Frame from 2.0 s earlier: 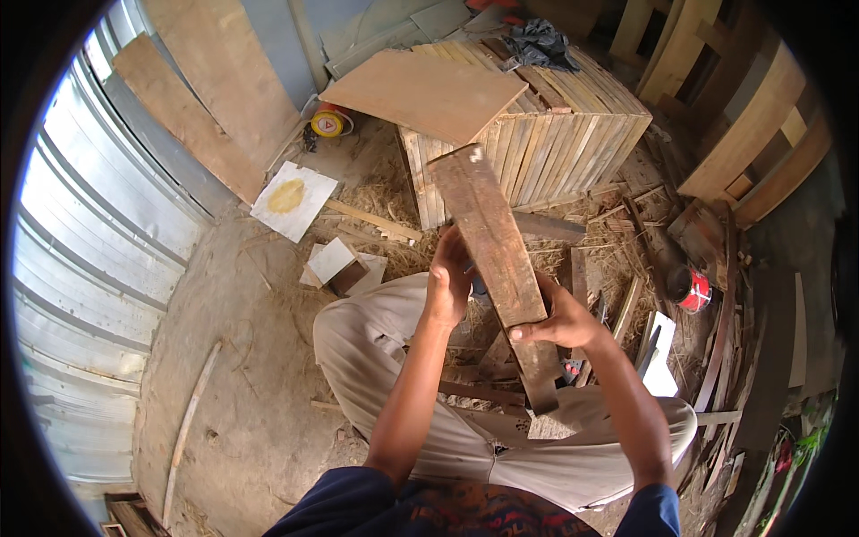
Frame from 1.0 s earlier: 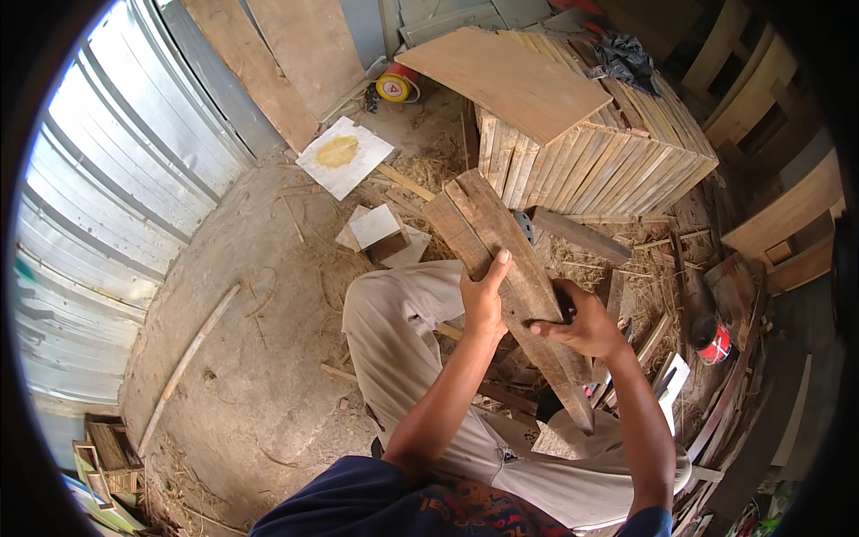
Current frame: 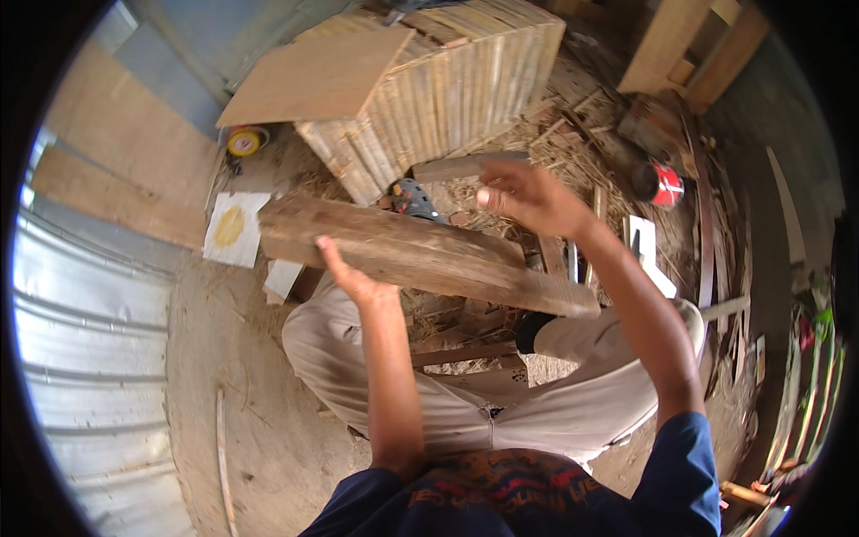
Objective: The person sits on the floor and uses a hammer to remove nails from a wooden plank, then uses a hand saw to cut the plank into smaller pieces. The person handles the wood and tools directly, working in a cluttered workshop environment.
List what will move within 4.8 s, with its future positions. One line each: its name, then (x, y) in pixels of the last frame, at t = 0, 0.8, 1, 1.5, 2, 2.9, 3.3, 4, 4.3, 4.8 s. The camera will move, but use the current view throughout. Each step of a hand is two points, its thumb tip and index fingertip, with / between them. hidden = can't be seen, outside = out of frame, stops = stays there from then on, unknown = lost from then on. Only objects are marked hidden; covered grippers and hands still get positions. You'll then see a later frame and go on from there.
long dark wooden plank: (429, 273) (514, 224) (525, 236) (505, 237) (513, 241) (414, 197) (405, 205) (448, 220) (476, 241) (465, 228)
short wooden plank: (400, 231) (419, 186) (436, 194) (432, 200) (444, 200) (345, 187) (341, 185) (340, 228) (350, 243) (351, 240)
hand saw with wooden handle: (636, 246) (636, 246) (636, 246) (636, 246) (670, 321) (535, 278) (548, 283) (684, 205) (578, 201) (555, 176)
left hand: (319, 239)/(336, 219) (329, 185)/(338, 168) (353, 184)/(362, 167) (352, 188)/(356, 173) (357, 196)/(367, 172) (250, 233)/(255, 209) (247, 229)/(252, 210) (262, 266)/(274, 230) (268, 274)/(279, 232) (275, 275)/(291, 233)
right hand: (483, 201)/(485, 171) (597, 283)/(599, 283) (598, 291)/(602, 288) (602, 356)/(621, 343) (638, 348)/(637, 355) (522, 385)/(535, 373) (538, 399)/(536, 378) (659, 259)/(646, 251) (625, 249)/(583, 253) (608, 209)/(575, 231)

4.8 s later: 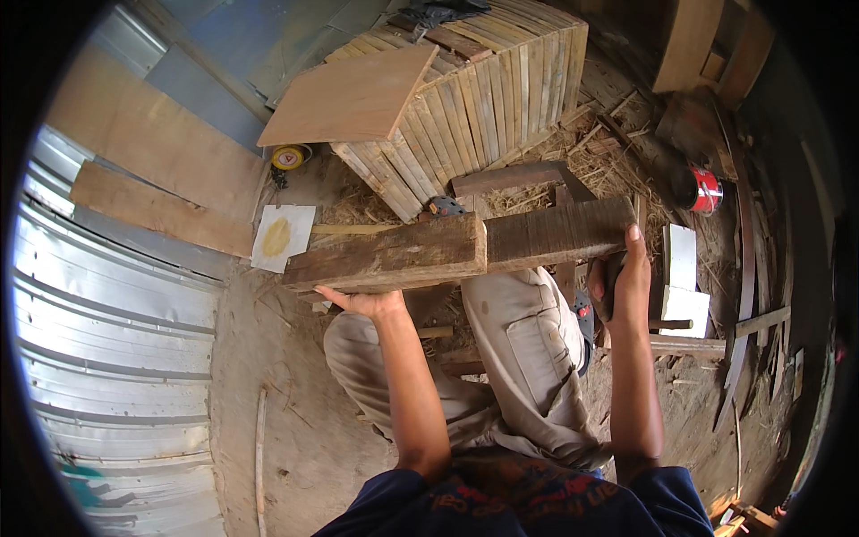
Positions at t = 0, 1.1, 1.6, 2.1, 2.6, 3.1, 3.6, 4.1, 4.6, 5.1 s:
long dark wooden plank: (494, 246) (381, 295) (399, 297) (412, 301) (426, 302) (398, 279) (406, 296) (443, 287) (441, 273) (486, 220)
short wooden plank: (389, 255) (364, 246) (369, 257) (373, 266) (396, 269) (395, 233) (399, 244) (454, 209) (638, 223) (626, 242)
hand saw with wooden handle: (580, 192) (436, 189) (424, 194) (421, 197) (543, 218) (517, 164) (527, 180) (584, 105) (704, 251) (705, 225)
left hand: (316, 287)/(332, 249) (308, 283)/(327, 243) (303, 284)/(321, 248) (301, 294)/(315, 258) (321, 298)/(336, 263) (328, 272)/(332, 257) (336, 288)/(344, 266) (313, 305)/(331, 274) (308, 305)/(326, 277) (345, 232)/(366, 209)
right hand: (635, 224)/(604, 246) (479, 304)/(485, 245) (463, 300)/(485, 252) (439, 297)/(462, 245) (525, 290)/(536, 229) (563, 234)/(563, 185) (549, 275)/(550, 208) (558, 183)/(571, 151) (679, 243)/(695, 252) (693, 209)/(685, 220)

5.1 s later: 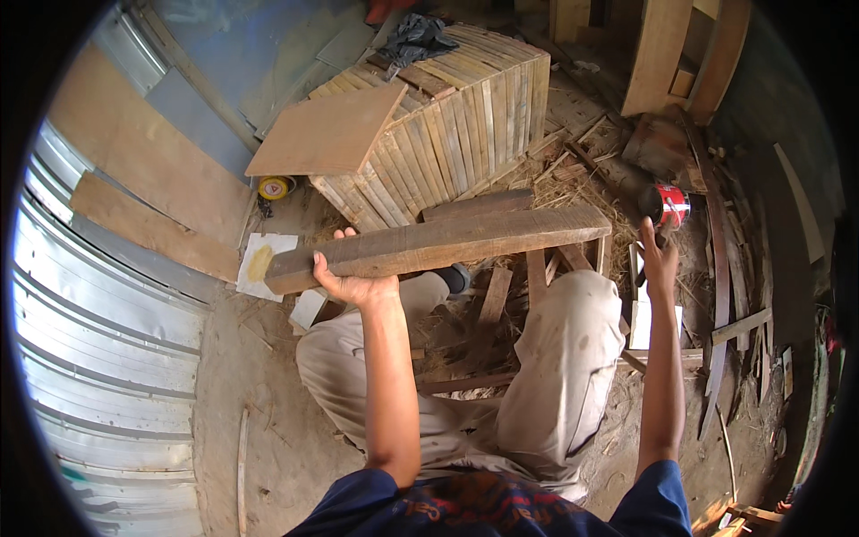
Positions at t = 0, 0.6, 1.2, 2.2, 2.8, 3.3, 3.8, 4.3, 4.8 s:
long dark wooden plank: (440, 243) (524, 124) (496, 56) (483, 72) stops
hand saw with wooden handle: (660, 235) (644, 180) (595, 91) (598, 45) (526, 90) (527, 97) stops
left hand: (316, 253)/(335, 235) (460, 93)/(448, 103) (424, 43)/(414, 57) (507, 66)/(490, 70) (505, 76)/(488, 67) (507, 77)/(489, 66) stops
right hand: (647, 221)/(641, 233) (633, 168)/(637, 176) (590, 77)/(593, 73) (571, 60)/(580, 67) (530, 106)/(533, 119) (531, 113)/(536, 126) (531, 115)/(530, 128) (540, 123)/(536, 133) (538, 123)/(535, 132)

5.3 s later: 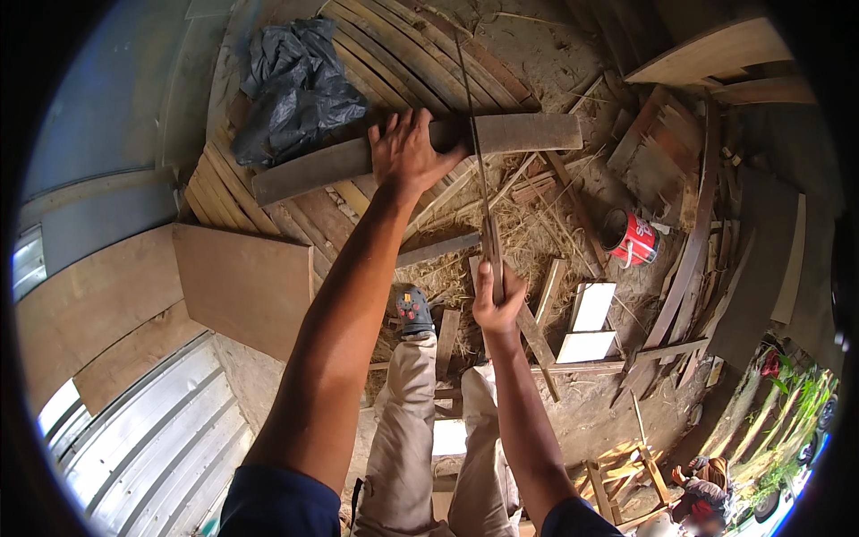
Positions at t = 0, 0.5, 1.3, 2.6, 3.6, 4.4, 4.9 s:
hand saw with wooden handle: (483, 192) (481, 176) (489, 196) (495, 225) (491, 200) (504, 268) (501, 259)
left hand: (457, 148)/(425, 121) (442, 120)/(421, 120) stops
right hand: (482, 283)/(479, 292) (483, 262)/(485, 289) (499, 293)/(494, 308) (501, 314)/(493, 314) (502, 279)/(493, 294) (503, 365)/(500, 354) (502, 345)/(495, 337)

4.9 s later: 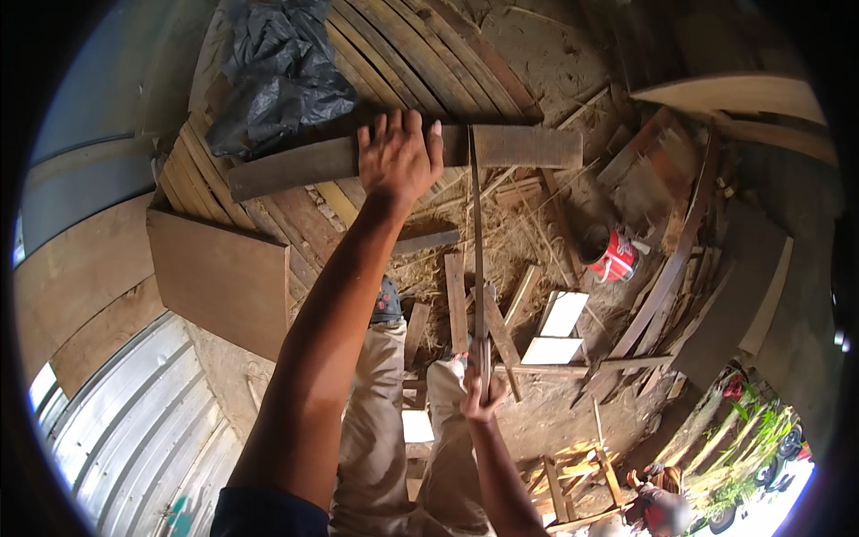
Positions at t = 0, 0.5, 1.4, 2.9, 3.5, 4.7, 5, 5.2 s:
long dark wooden plank: (407, 148) (404, 149) (407, 145) (411, 156) (464, 93) (471, 86) stops
hand saw with wooden handle: (479, 275) (480, 270) (481, 276) (534, 295) (577, 152) (575, 61) (587, 88) (549, 56)
left hand: (433, 127)/(413, 129) (437, 124)/(414, 126) (438, 122)/(414, 123) (456, 173)/(425, 121) (492, 115)/(459, 70) (440, 65)/(412, 41) (442, 72)/(414, 47) (443, 73)/(414, 49)
right hand: (471, 362)/(465, 352) (483, 352)/(478, 346) (478, 374)/(475, 356) (505, 404)/(493, 408) (593, 268)/(587, 286) (629, 123)/(623, 135) (635, 151)/(628, 160) (588, 107)/(582, 116)

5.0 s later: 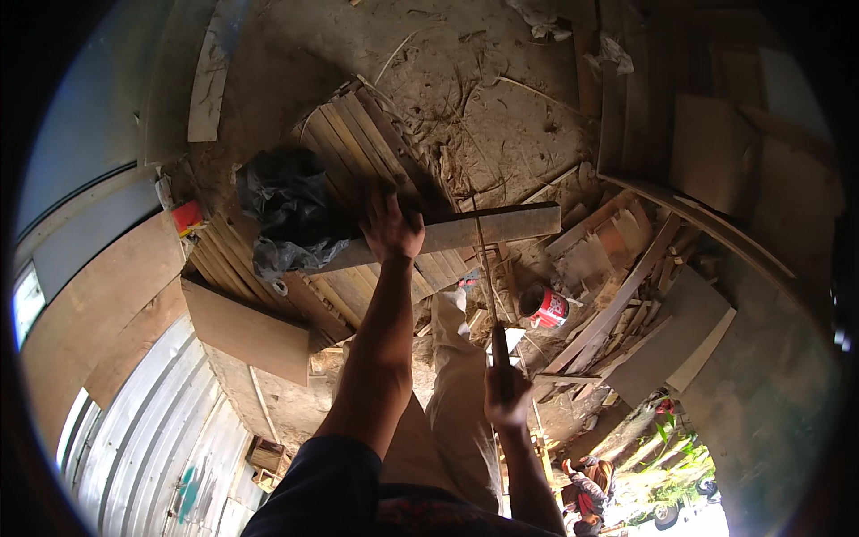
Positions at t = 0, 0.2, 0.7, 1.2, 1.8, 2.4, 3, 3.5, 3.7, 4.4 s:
hand saw with wooden handle: (491, 302) (485, 246) (482, 229) (479, 216) (489, 294) (498, 340) (487, 250) (482, 223) (500, 322) (483, 242)
right hand: (492, 363)/(490, 364) (491, 307)/(488, 309) (485, 285)/(483, 295) (478, 276)/(480, 285) (484, 353)/(486, 357) (485, 400)/(501, 374) (487, 303)/(488, 299) (487, 260)/(484, 272) (496, 373)/(502, 349) (476, 297)/(478, 301)

